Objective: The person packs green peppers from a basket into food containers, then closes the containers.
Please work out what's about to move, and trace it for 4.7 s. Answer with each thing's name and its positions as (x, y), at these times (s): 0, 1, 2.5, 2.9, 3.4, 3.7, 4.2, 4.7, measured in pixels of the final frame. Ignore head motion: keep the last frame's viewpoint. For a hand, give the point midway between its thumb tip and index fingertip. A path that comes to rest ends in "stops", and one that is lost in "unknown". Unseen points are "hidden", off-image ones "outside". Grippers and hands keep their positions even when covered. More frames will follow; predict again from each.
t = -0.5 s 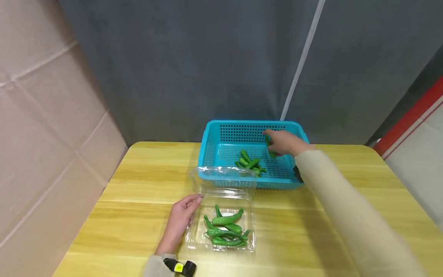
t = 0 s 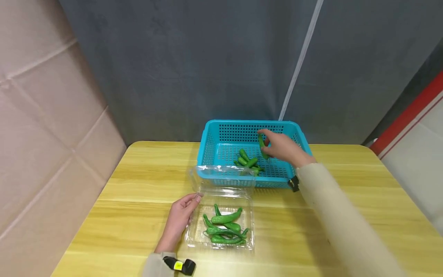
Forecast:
slender green pepper: (263, 147) (261, 152) (270, 162) (257, 169) (236, 186) (229, 195) (225, 205) (221, 211)
right hand: (259, 141) (260, 148) (272, 164) (260, 174) (242, 191) (233, 200) (228, 208) (225, 212)

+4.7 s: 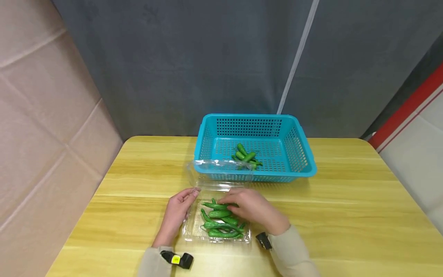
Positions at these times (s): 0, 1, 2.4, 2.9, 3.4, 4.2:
right hand: (222, 208) (222, 205) (219, 204) (218, 202) (217, 197) (229, 188)

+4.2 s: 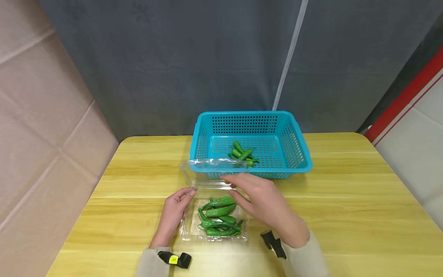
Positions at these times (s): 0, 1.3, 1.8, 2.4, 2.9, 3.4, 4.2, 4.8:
right hand: (224, 187) (258, 160) (254, 158) (254, 155) (252, 156) (248, 156) (246, 160) (249, 160)

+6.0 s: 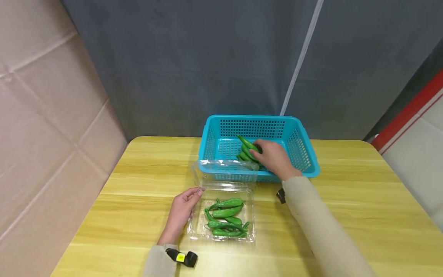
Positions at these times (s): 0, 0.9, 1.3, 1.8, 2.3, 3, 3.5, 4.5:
thick green pepper: (250, 145) (258, 142) (267, 145) (272, 151) (276, 153) (247, 176) (229, 194) (223, 207)
right hand: (251, 150) (259, 148) (267, 152) (274, 160) (277, 162) (252, 187) (234, 202) (227, 214)

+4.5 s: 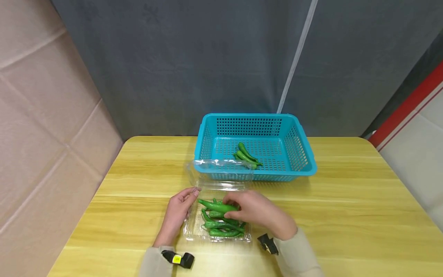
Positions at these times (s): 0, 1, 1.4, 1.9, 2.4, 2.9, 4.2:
thick green pepper: (219, 207) (218, 215) stops
right hand: (223, 214) (220, 219) (219, 221) (220, 221) (219, 215) (217, 206) (250, 172)

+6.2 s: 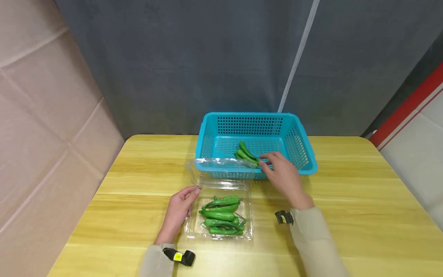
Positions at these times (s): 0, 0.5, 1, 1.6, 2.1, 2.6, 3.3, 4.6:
light green pepper: hidden hidden hidden (253, 164) (253, 164) (253, 165) (255, 165) (257, 146)
right hand: (261, 161) (258, 163) (258, 165) (262, 167) (266, 170) (265, 172) (268, 169) (260, 151)

